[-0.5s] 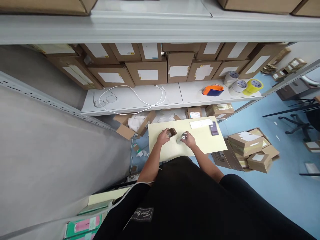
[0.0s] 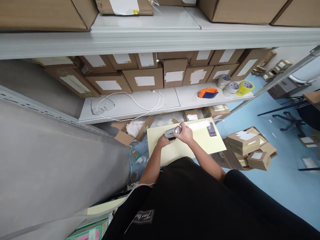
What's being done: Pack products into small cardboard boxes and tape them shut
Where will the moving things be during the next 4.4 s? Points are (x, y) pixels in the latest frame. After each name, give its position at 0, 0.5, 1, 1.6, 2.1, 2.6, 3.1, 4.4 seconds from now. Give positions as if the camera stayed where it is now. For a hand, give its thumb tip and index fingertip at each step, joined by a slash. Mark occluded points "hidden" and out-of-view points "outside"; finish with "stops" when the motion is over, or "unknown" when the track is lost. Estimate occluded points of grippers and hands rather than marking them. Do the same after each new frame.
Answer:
small green product box: (171, 137) (172, 137) (172, 138) (160, 134) (163, 135) stops
orange and blue tape dispenser: (208, 93) (208, 93) (208, 93) (208, 93) (208, 93) (208, 93) (212, 93) (212, 142)
right hand: (175, 132)/(180, 127) (170, 139)/(173, 134) (176, 135)/(176, 136) (160, 133)/(162, 131) (187, 128)/(188, 122) (211, 95)/(211, 91) (207, 100)/(206, 99) (209, 144)/(209, 140)

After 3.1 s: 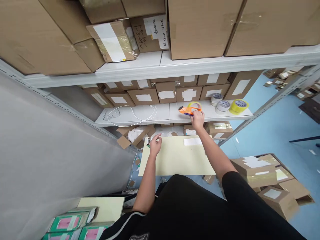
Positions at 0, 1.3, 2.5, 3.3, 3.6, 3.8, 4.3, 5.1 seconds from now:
orange and blue tape dispenser: (190, 110) (200, 160) (204, 159) stops
left hand: (161, 138)/(161, 134) (163, 155)/(161, 151) (89, 224)/(84, 216) outside outside outside outside outside
right hand: (191, 116)/(190, 115) (199, 163)/(201, 159) (102, 207)/(103, 192) (90, 236)/(90, 221) (94, 232)/(94, 217) (94, 236)/(93, 221) outside outside

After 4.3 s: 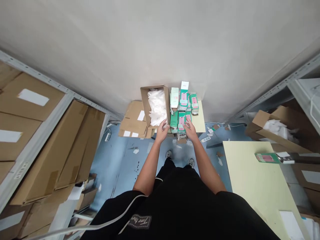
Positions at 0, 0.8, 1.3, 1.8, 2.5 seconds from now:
brown cardboard shipping box: (136, 120) (130, 121) (130, 120) (110, 105) (123, 95)
left hand: (169, 125)/(166, 119) (122, 129)/(120, 125) (117, 128)/(118, 126) (91, 129)/(94, 126) (109, 127)/(111, 116)
right hand: (182, 124)/(185, 117) (138, 131)/(142, 125) (140, 136)/(142, 128) (129, 122)/(134, 118) (152, 122)/(154, 116)

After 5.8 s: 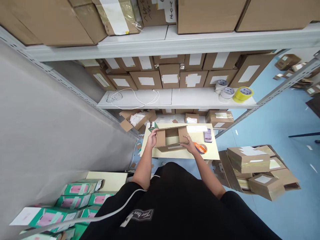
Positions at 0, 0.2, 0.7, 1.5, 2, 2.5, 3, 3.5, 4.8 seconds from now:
orange and blue tape dispenser: (201, 148) (201, 148) (201, 148) (197, 144) (200, 148) (203, 144) (207, 138) stops
brown cardboard shipping box: (171, 138) (171, 137) (170, 138) (163, 138) (160, 138) (173, 140) (177, 141) (183, 141) (187, 149)
left hand: (158, 131)/(159, 129) (155, 129)/(159, 131) (162, 139)/(157, 132) unknown

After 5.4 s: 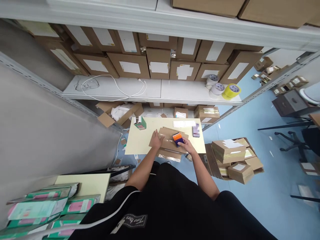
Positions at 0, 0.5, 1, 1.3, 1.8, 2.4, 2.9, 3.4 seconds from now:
orange and blue tape dispenser: (178, 139) (178, 139) (173, 138) (169, 139) (169, 137) (172, 138) (198, 145) (191, 146)
left hand: (163, 136)/(157, 130) (173, 141)/(171, 135) (153, 127)/(153, 129) (155, 132)/(155, 134) (158, 137)/(154, 134) (161, 144)/(162, 132) stops
right hand: (177, 143)/(176, 139) (177, 143)/(175, 138) (173, 141)/(172, 137) (170, 140)/(170, 139) (168, 138)/(170, 138) (170, 139)/(176, 139) (197, 145)/(203, 148) (188, 146)/(191, 147)

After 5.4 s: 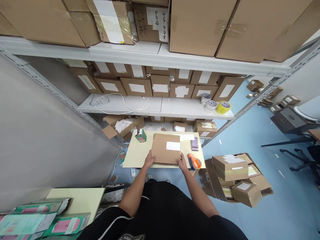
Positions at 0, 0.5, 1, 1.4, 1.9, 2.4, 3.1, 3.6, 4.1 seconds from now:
brown cardboard shipping box: hidden (164, 150) (163, 145) (162, 150) (166, 150) (135, 170) outside outside outside

